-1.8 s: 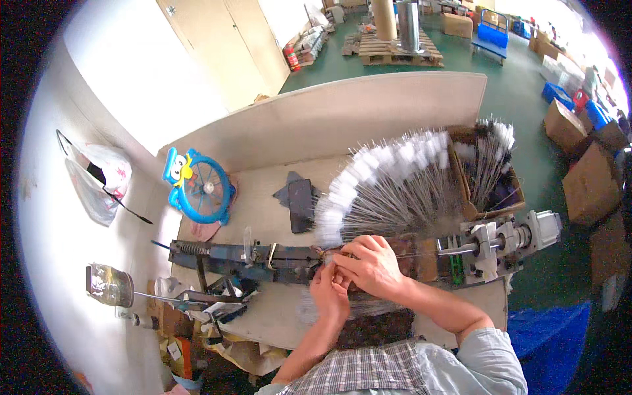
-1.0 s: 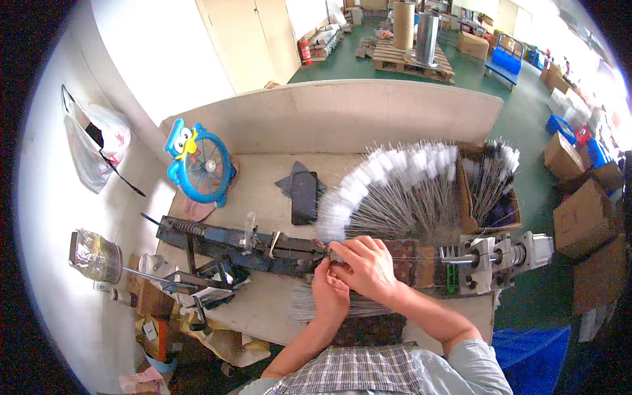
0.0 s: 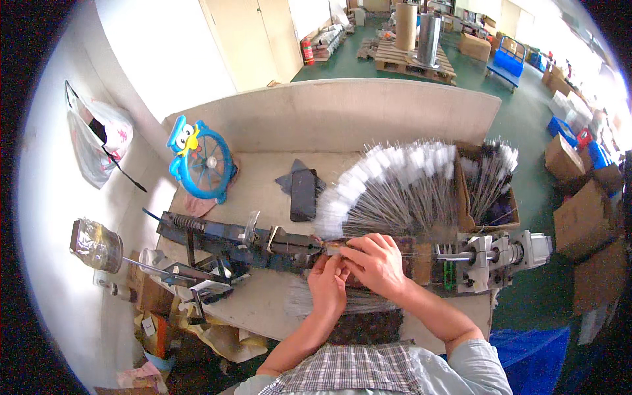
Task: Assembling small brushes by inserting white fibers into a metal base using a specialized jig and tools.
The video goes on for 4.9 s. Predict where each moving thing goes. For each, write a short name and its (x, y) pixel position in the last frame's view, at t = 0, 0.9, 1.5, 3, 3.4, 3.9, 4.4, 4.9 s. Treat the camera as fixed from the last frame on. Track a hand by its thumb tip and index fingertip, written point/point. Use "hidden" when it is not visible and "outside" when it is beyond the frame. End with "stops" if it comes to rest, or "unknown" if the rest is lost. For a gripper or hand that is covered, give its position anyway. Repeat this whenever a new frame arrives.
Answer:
white clamp lever handle: hidden hidden (284, 270) (284, 270) (284, 270) (284, 270) (336, 278) (329, 273)
wire-stem brush with white bristles: (333, 249) (344, 251) (344, 251) (355, 251) hidden hidden hidden hidden
metal wire brush stem: hidden hidden hidden (411, 207) (403, 232) (392, 255) (388, 254) (376, 254)
left hand: (336, 256)/(334, 253) (307, 260)/(333, 254) (184, 306)/(192, 306) (412, 270)/(411, 255) (408, 237)/(408, 232) (328, 291)/(329, 285) (326, 270)/(327, 281) (335, 273)/(333, 276)
right hand: (349, 263)/(345, 250) (366, 268)/(362, 257) (385, 299)/(385, 296) (443, 242)/(438, 236) (426, 248)/(425, 245) (335, 258)/(342, 255) (330, 252)/(334, 252) (357, 280)/(349, 271)

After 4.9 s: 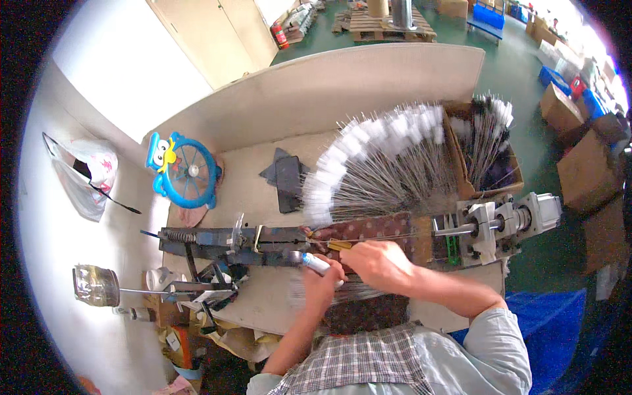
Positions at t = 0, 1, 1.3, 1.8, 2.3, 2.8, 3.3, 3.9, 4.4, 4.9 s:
small yellow brass tool: (340, 246) (346, 266) (357, 234) (368, 248) (330, 235) hidden hidden hidden hidden hidden
metal wire brush stem: (370, 239) (370, 239) (367, 237) (379, 239) (413, 235) stops
tuft of white fibers: hidden (245, 283) (345, 249) (341, 237) (324, 239) stops
left hand: (333, 261)/(331, 264) (244, 286)/(248, 286) (346, 257)/(352, 255) (342, 244)/(347, 243) (325, 245)/(334, 249) (310, 246)/(324, 240) (329, 245)/(329, 241) stops
right hand: (355, 266)/(345, 258) (362, 265)/(346, 258) (369, 238)/(365, 226) (380, 248)/(377, 237) (337, 238)/(336, 231) (330, 250)/(328, 231) (353, 247)/(344, 237) (338, 251)/(333, 237) unknown

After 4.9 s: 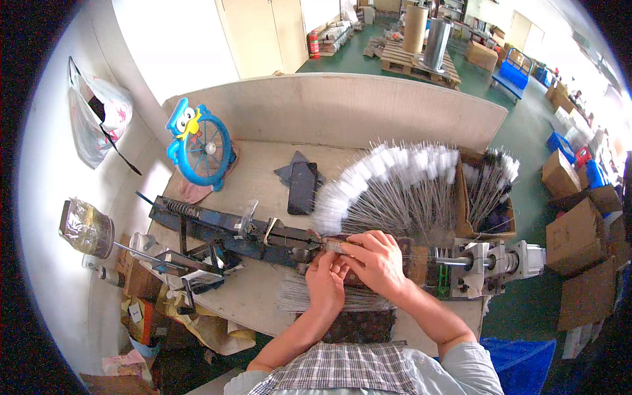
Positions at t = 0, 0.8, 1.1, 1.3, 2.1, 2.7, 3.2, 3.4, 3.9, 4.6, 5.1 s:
white clamp lever handle: (325, 269) (325, 269) (325, 269) (325, 269) (325, 269) (325, 269) (292, 266) (286, 264) stops
metal wire brush stem: (415, 258) (415, 258) (415, 258) (415, 258) (415, 258) (415, 258) (415, 258) (415, 258) (376, 237) hidden hidden
metal wire brush stem: hidden hidden hidden hidden hidden hidden hidden (480, 230) (409, 215) (401, 250) (384, 250)
tuft of white fibers: (333, 246) (333, 246) (336, 248) (344, 249) (344, 249) (344, 249) (344, 249) (344, 249) (342, 231) hidden hidden
left hand: (329, 252)/(331, 252) (337, 254)/(334, 248) (318, 249)/(331, 246) (304, 251)/(330, 246) (183, 294)/(191, 295) (268, 288)/(275, 286) (279, 255)/(304, 267) (314, 288)/(333, 302) (413, 253)/(416, 248) (330, 283)/(330, 271) (286, 261)/(301, 264)
right hand: (347, 259)/(347, 247) (349, 260)/(349, 247) (358, 259)/(358, 248) (360, 263)/(360, 256) (380, 300)/(378, 297) (391, 295)/(384, 290) (393, 300)/(387, 292) (446, 266)/(438, 258) (437, 246)/(433, 235) (375, 261)/(375, 256) (328, 251)/(330, 251)

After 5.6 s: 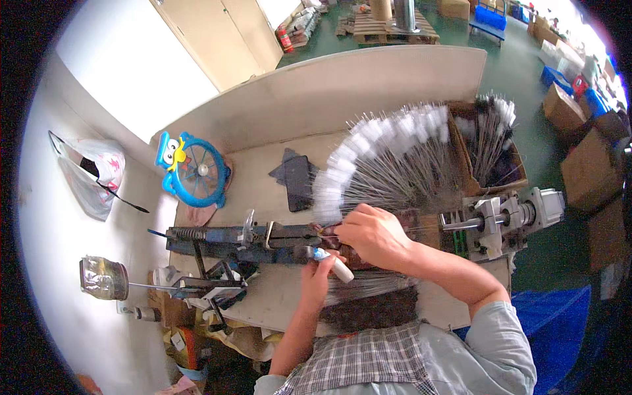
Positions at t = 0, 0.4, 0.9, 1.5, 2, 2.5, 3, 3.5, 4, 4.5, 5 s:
small yellow brass tool: (345, 246) (344, 248) (350, 256) (365, 234) (385, 250) (339, 233) (342, 240) hidden hidden hidden hidden
metal wire brush stem: (407, 230) (386, 233) (386, 233) (377, 233) (390, 232) (419, 230) stops
tuft of white fibers: hidden hidden (244, 282) (351, 245) (368, 231) (333, 235) stops
left hand: (331, 258)/(335, 255) (338, 266)/(332, 264) (243, 284)/(252, 285) (350, 253)/(357, 253) (363, 238)/(368, 236) (333, 241)/(341, 245) (312, 242)/(332, 235) (333, 243)/(331, 242) stops
right hand: (347, 242)/(345, 237) (353, 252)/(347, 242) (366, 257)/(351, 248) (378, 234)/(374, 224) (397, 247)/(393, 238) (346, 237)/(344, 230) (339, 247)/(339, 230) (349, 248)/(344, 238) stops

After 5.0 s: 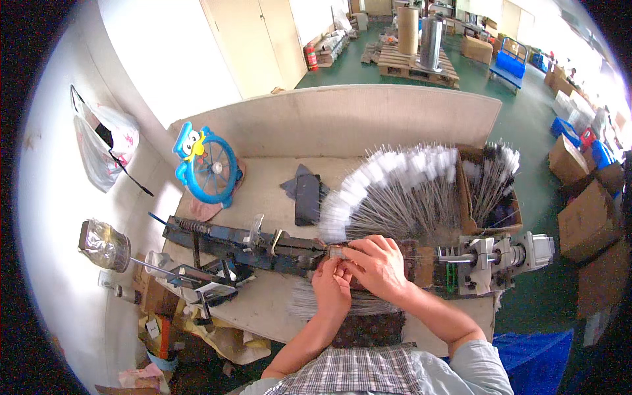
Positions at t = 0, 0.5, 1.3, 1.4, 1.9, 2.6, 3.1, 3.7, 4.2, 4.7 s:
white clamp lever handle: (333, 274) (333, 274) (333, 274) (333, 274) (333, 274) (333, 274) (333, 274) (348, 283) (294, 270) (294, 270)
metal wire brush stem: (416, 258) (416, 258) (416, 258) (416, 258) (416, 258) (416, 258) (416, 258) (416, 258) (416, 258) (380, 238)
tuft of white fibers: (337, 252) (336, 252) (334, 251) (335, 250) (347, 255) (347, 255) (347, 255) (347, 255) (347, 255) (348, 235)
left hand: (336, 259)/(333, 259) (338, 260)/(336, 258) (334, 259)/(336, 255) (338, 258)/(338, 255) (311, 258)/(333, 252) (249, 294)/(255, 292) (199, 311)/(206, 310) (347, 274)/(349, 277) (353, 298)/(361, 310) (422, 250)/(423, 248)
right hand: (350, 264)/(348, 253) (351, 265)/(348, 253) (348, 265)/(343, 252) (349, 264)/(345, 253) (368, 268)/(365, 261) (385, 302)/(381, 293) (392, 301)/(390, 297) (422, 299)/(418, 290) (489, 285)/(483, 279) (447, 256)/(441, 240)

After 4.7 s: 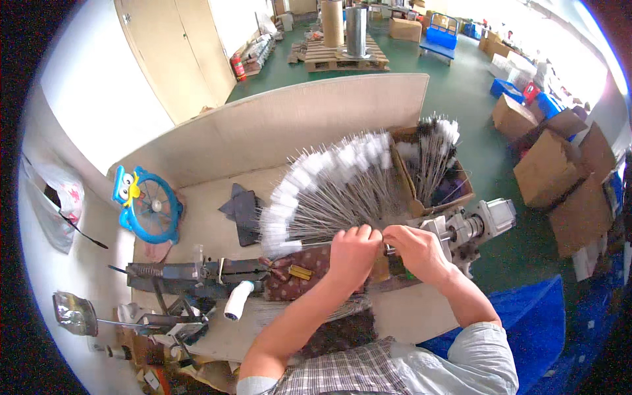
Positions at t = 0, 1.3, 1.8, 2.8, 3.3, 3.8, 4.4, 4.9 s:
small yellow brass tool: (300, 273) hidden hidden (312, 292) (330, 261) (332, 270) (297, 265) (292, 268)
white clamp lever handle: (238, 300) (285, 297) (280, 291) (273, 295) (273, 295) (273, 295) hidden hidden
metal wire brush stem: (370, 222) (343, 257) (337, 258) (337, 258) (333, 260) (328, 263) (363, 257) (363, 257)
tuft of white fibers: hidden hidden hidden (225, 315) (318, 262) (294, 266) (283, 269) (283, 270)
left hand: (370, 244)/(370, 242) (289, 289)/(284, 300) (293, 294)/(286, 294) (224, 320)/(228, 320) (315, 268)/(322, 268) (301, 271)/(306, 271) (279, 274)/(298, 276) (273, 275)/(282, 272)
right hand: (396, 245)/(385, 232) (280, 272)/(282, 270) (307, 280)/(300, 272) (321, 289)/(310, 282) (341, 263)/(340, 251) (343, 270)/(340, 260) (292, 268)/(293, 261) (290, 276)/(287, 260)

